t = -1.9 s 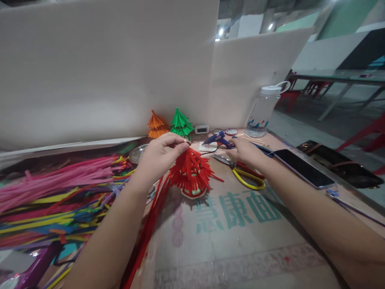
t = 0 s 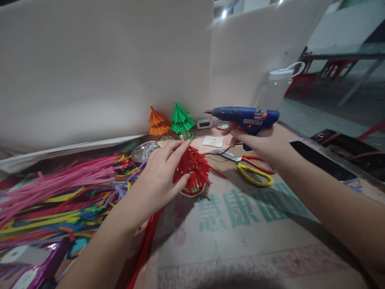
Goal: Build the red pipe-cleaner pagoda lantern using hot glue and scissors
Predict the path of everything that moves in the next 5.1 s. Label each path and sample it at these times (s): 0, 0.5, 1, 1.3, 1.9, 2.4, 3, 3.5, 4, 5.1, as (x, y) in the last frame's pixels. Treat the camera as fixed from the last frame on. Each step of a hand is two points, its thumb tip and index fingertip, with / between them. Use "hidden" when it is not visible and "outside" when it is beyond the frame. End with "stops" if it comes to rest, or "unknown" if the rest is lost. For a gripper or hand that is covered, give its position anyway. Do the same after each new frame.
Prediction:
red pipe-cleaner pagoda lantern: (193, 170) (189, 171) (178, 184) (172, 187) (172, 183) (174, 183) (176, 192) (178, 184) (180, 180) (177, 178)
blue hot glue gun: (248, 120) (255, 115) (251, 118) (250, 120) (247, 121) (245, 122) (243, 124) (243, 130) (225, 167) (220, 136)
left hand: (188, 173)/(191, 142) (179, 157)/(183, 141) (171, 146)/(169, 155) (162, 137)/(162, 150) (161, 138)/(163, 149) (165, 141)/(165, 152) (163, 140)/(166, 149) (168, 146)/(172, 153) (173, 146)/(175, 153) (167, 143)/(169, 149)
right hand: (227, 132)/(229, 129) (233, 126)/(233, 128) unknown

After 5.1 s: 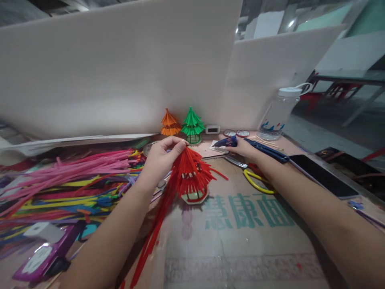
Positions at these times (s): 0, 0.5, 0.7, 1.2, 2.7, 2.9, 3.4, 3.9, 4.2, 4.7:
blue hot glue gun: (227, 142) (228, 142) (228, 142) (228, 142) (235, 172) (234, 175) (236, 175) stops
right hand: (224, 149)/(227, 144) (227, 149)/(228, 143) (227, 149)/(228, 142) (227, 148)/(227, 142) (221, 182)/(225, 173) (224, 184)/(226, 173) (224, 184)/(228, 174) stops

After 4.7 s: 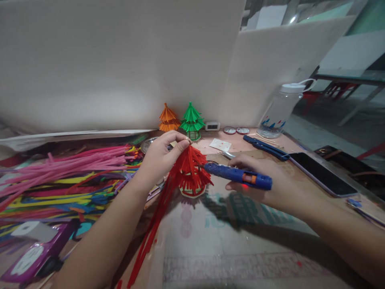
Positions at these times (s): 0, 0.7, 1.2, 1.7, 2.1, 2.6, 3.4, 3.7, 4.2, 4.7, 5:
blue hot glue gun: (238, 176) (239, 175) (238, 175) (239, 176) (239, 176) (242, 175) (244, 175) (246, 175) (248, 173) (234, 139) (231, 131)

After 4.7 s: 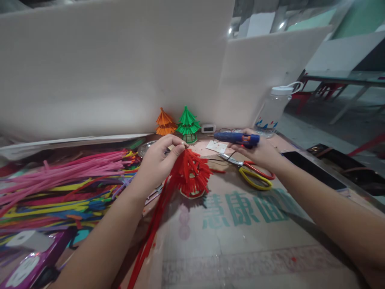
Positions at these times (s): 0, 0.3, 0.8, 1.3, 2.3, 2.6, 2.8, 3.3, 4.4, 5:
blue hot glue gun: (229, 140) (226, 132) (224, 141) (223, 151) (220, 141) stops
short red pipe-cleaner piece: (217, 171) (217, 171) (217, 171) (217, 171) (217, 171) (217, 171) (217, 171) (213, 171) (198, 164) (201, 180)
left hand: (184, 144)/(185, 151) (182, 144)/(182, 150) (180, 143)/(180, 148) (180, 143)/(180, 148) (182, 144)/(181, 149) (182, 144)/(181, 148) (182, 144)/(181, 148) (182, 144)/(182, 148) (195, 158)/(193, 164) (184, 147)/(184, 148)

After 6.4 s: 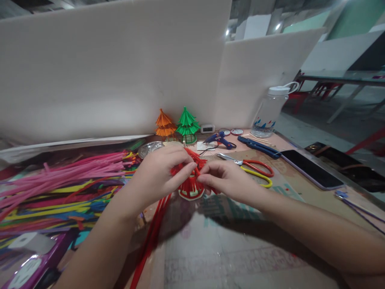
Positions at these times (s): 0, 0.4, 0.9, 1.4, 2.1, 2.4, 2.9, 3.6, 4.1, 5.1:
left hand: (194, 164)/(191, 172) (184, 147)/(179, 155) (192, 167)/(189, 150) (192, 167)/(190, 152) (191, 163)/(189, 154) (192, 165)/(190, 152) (191, 159)/(191, 153) (191, 161)/(191, 153) (191, 156)/(190, 155) (176, 190)/(180, 164)
right hand: (194, 178)/(202, 184) (200, 174)/(207, 183) (197, 178)/(202, 185) (198, 180)/(202, 186) (195, 179)/(198, 182) (196, 177)/(198, 180) (195, 176)/(198, 178) (195, 178)/(198, 183) (195, 177)/(200, 182) (229, 155)/(231, 158)

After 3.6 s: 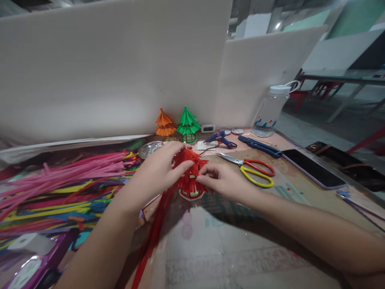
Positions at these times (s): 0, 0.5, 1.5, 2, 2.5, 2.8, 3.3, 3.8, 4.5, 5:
red pipe-cleaner pagoda lantern: (190, 174) (191, 174) (190, 172) (197, 170) (193, 171) (198, 167) (200, 165) (205, 169) stops
scissors with red and yellow handles: (250, 169) (250, 169) (250, 169) (250, 170) (262, 178) (278, 188) (265, 186) (267, 187) (264, 187) (257, 191)
left hand: (192, 161)/(192, 152) (192, 156)/(191, 155) (177, 190)/(180, 164) (189, 183)/(191, 172) (190, 196)/(196, 182) (197, 183)/(201, 170) (194, 180)/(197, 170) (200, 184)/(202, 167) (199, 186)/(202, 168) (200, 186)/(202, 171)
right hand: (196, 178)/(199, 183) (196, 177)/(201, 182) (229, 154)/(232, 157) (245, 169)/(236, 161) unknown

